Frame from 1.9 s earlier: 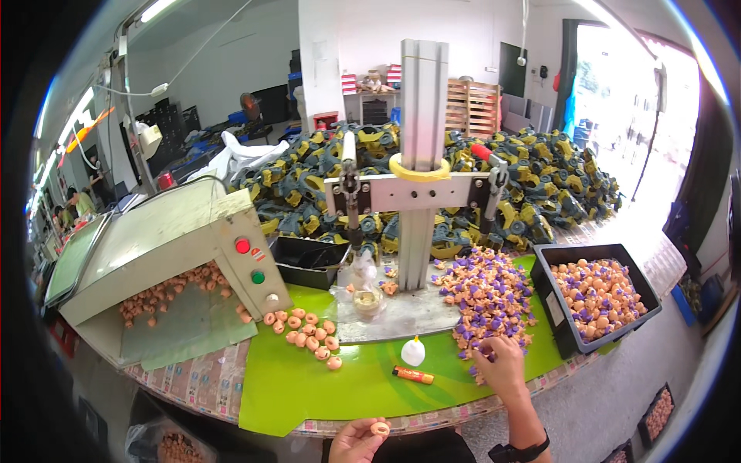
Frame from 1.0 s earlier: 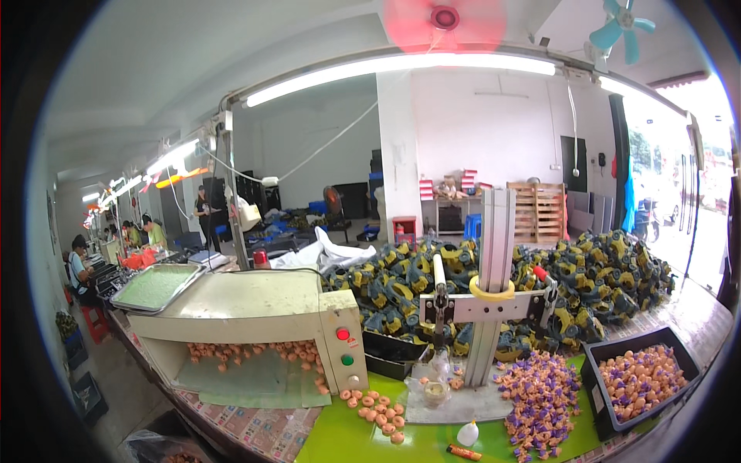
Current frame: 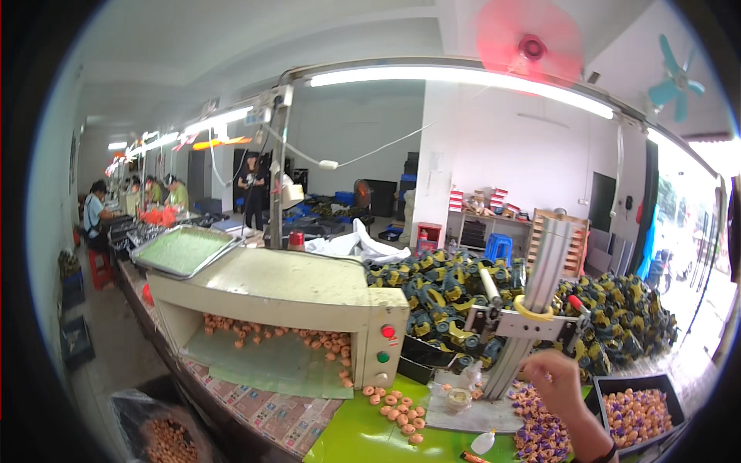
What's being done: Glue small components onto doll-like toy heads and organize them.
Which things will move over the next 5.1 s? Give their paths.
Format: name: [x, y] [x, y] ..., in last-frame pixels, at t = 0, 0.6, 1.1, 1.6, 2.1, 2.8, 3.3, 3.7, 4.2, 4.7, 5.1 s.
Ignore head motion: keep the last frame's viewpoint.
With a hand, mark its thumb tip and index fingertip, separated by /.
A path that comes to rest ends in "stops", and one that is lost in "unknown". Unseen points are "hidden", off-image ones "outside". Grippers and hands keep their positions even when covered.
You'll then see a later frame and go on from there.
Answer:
white press lever: [489, 285] [489, 283] [527, 255] [495, 365] [495, 365] [495, 365] [488, 359] [500, 279] stops
peach doll head: hidden hidden hidden hidden outside outside outside outside [440, 421] [453, 397] [453, 396]
purple doll body: hidden hidden hidden hidden outside outside outside [421, 454] [436, 413] [455, 392] [457, 393]
left hand: outside outside outside outside outside outside outside [406, 462]/[409, 462] [438, 421]/[442, 415] [460, 399]/[453, 393] [458, 399]/[452, 395]
right hand: [532, 368]/[527, 367] [498, 282]/[509, 285] [525, 259]/[522, 264] [506, 398]/[520, 361] outside/[517, 446] [477, 460]/[472, 441] [486, 422]/[475, 396] [505, 324]/[520, 276] [507, 276]/[512, 258] [520, 370]/[517, 356] [508, 306]/[506, 292]

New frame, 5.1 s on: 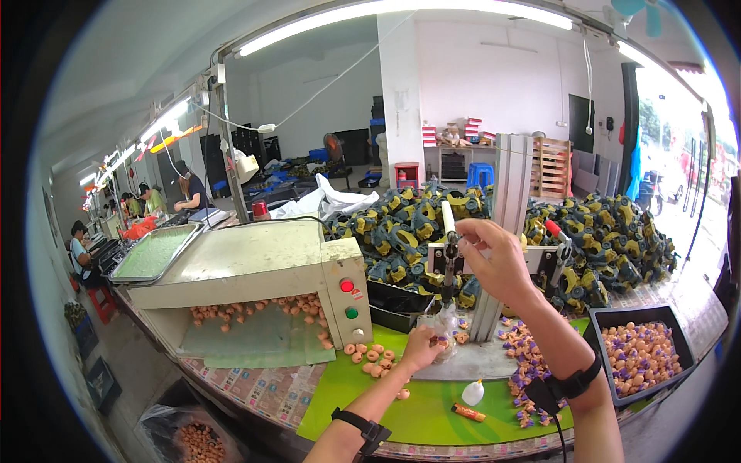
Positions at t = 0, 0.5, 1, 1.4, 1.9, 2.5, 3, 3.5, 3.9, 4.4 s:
white press lever: [448, 219] [446, 217] [452, 296] [453, 317] stops
left hand: [445, 345]/[438, 342] [447, 350]/[440, 341] [407, 398]/[401, 377] outside [339, 455]/[337, 450] [340, 462]/[339, 462] [332, 456]/[330, 451] [414, 376]/[409, 370] [377, 417]/[377, 416] outside
right hand: [465, 243]/[462, 227] [450, 189]/[453, 223] [437, 348]/[434, 307] [451, 383]/[465, 323] outside outside outside outside outside outside/[329, 461]

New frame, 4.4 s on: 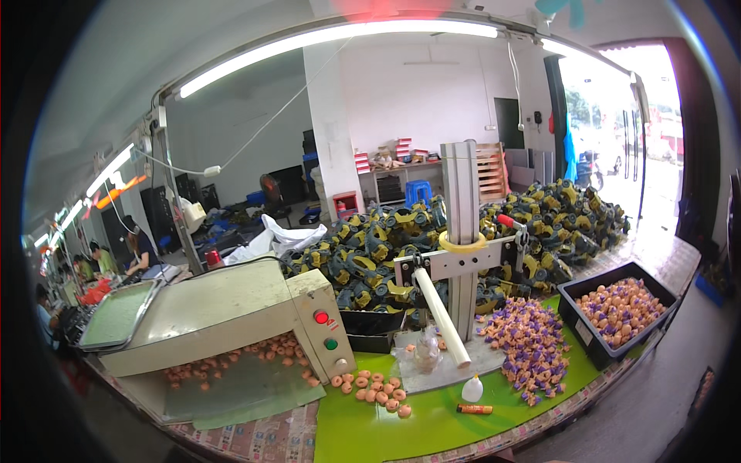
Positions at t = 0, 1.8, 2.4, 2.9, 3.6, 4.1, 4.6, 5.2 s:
crumpled white tissue: hidden [435, 381] [435, 360] [467, 426] [468, 368] [427, 319] outside outside
right hand: outside [449, 311]/[436, 331] [433, 292]/[428, 299] [460, 369]/[463, 365] [464, 327]/[452, 320] [442, 288]/[440, 287] [455, 452]/[443, 452] outside

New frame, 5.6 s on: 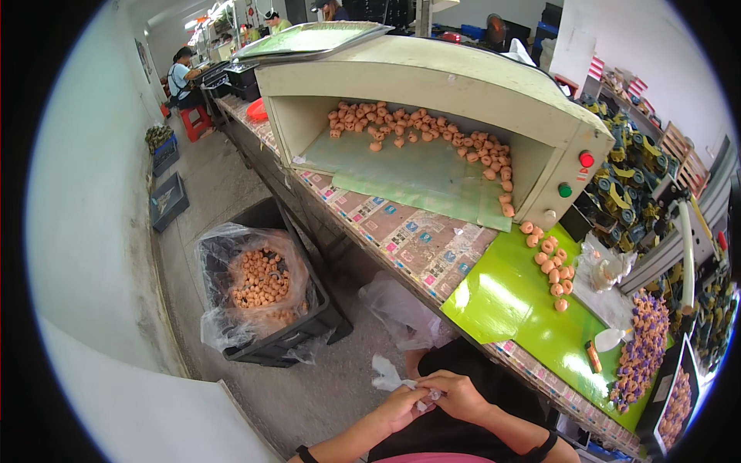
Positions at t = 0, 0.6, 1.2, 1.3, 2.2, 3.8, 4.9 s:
white glue bottle: [609, 339] [609, 339] [609, 339] [609, 339] [609, 339] [585, 392] [588, 392]
peach doll head: [560, 304] [560, 304] [560, 304] [560, 304] [560, 304] [551, 369] [552, 369]
crumpled white tissue: [405, 385] [391, 364] hidden hidden hidden hidden hidden
left hand: [428, 392]/[435, 383] [384, 351]/[383, 350] [422, 337]/[423, 335] [419, 338]/[422, 336] [547, 319]/[562, 299] [547, 365]/[553, 360] [548, 367]/[554, 361]
right hand: [430, 396]/[420, 384] [415, 361]/[422, 343] [422, 359]/[428, 351] [429, 355]/[433, 346] [574, 396]/[571, 389] [572, 394]/[583, 386] [578, 394]/[583, 389]

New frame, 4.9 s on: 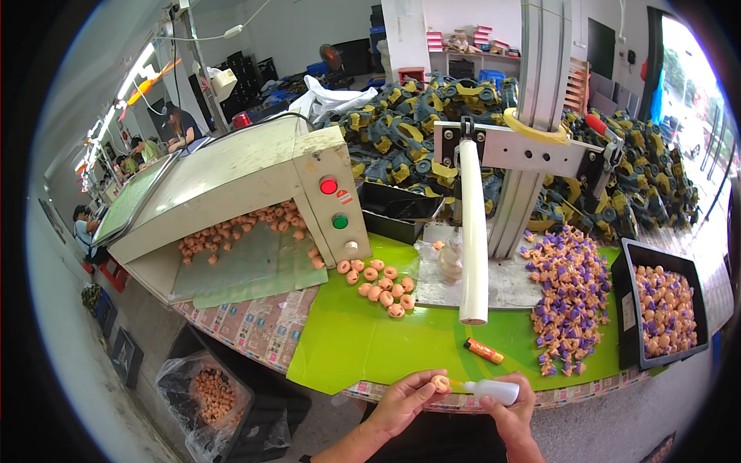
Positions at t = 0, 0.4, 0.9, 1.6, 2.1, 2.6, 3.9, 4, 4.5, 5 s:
white press lever: [472, 231] [472, 231] [472, 231] [472, 231] [472, 231] [472, 231] [477, 20] [461, 53] [460, 93] [460, 93]
white glue bottle: [494, 391] [500, 398] [457, 359] stops
peach doll head: hidden hidden hidden hidden hidden hidden [451, 272] [451, 272] [451, 272] [520, 288]
purple doll body: hidden hidden hidden hidden hidden hidden hidden hidden [453, 256] [508, 296]
peach doll head: [440, 383] [439, 382] [421, 378] [428, 403] [449, 401] [448, 409] [406, 405] [394, 403] [361, 387] [364, 380]
purple doll body: hidden hidden hidden hidden [465, 399] [459, 410] [410, 394] [399, 393] [363, 374] [366, 368]
left hand: [430, 385]/[442, 374] [431, 387]/[441, 373] [421, 391]/[418, 372] [422, 413]/[425, 392] [442, 405]/[447, 392] [446, 416]/[451, 399] [399, 406]/[403, 402] [389, 405]/[392, 401] [356, 384]/[360, 384] [356, 378]/[361, 375]
right hand: [481, 398]/[496, 384] [484, 405]/[502, 393] [449, 367]/[460, 350] [543, 326]/[536, 316] [464, 407]/[468, 394] [469, 415]/[464, 403] [468, 95]/[464, 51] [464, 111]/[458, 78] [465, 290]/[458, 271] [513, 314]/[506, 301]

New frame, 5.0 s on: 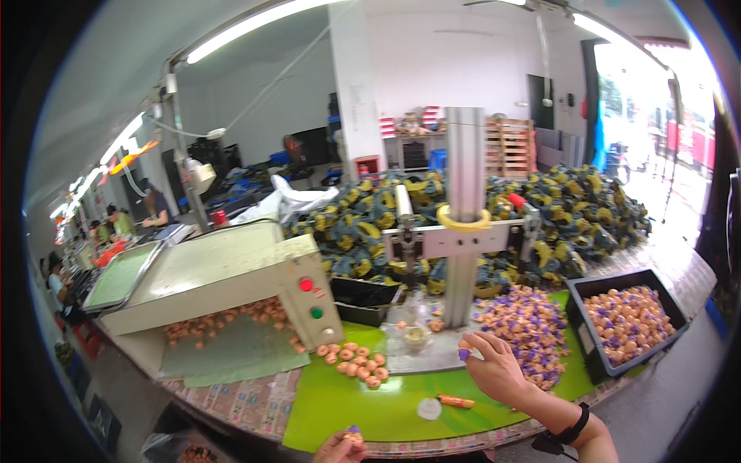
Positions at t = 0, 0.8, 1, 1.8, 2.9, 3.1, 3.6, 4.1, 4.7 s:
white glue bottle: [430, 409] [430, 409] [430, 409] [430, 409] [430, 409] [430, 409] [430, 409] [430, 409] [447, 436]
peach doll head: [353, 439] [392, 350] [408, 335] [413, 336] hidden hidden hidden hidden hidden
purple doll body: [353, 429] [391, 342] [404, 331] [410, 330] hidden hidden hidden hidden hidden
handful of peach doll heads: hidden hidden hidden hidden [325, 359] [338, 358] [348, 378] [355, 422] [393, 441]
left hand: [346, 438]/[350, 435] [394, 351]/[396, 345] [409, 336]/[406, 330] [415, 340]/[410, 330] [345, 366]/[332, 348] [352, 364]/[339, 351] [359, 388]/[348, 381] [349, 410]/[359, 401] [386, 435]/[396, 425]
right hand: [473, 367]/[464, 359] [606, 339]/[607, 329] [560, 367]/[559, 359] [408, 229]/[416, 203] [449, 428]/[452, 398] [445, 438]/[442, 427] [449, 441]/[446, 435] [430, 427]/[442, 397] [438, 453]/[449, 426]

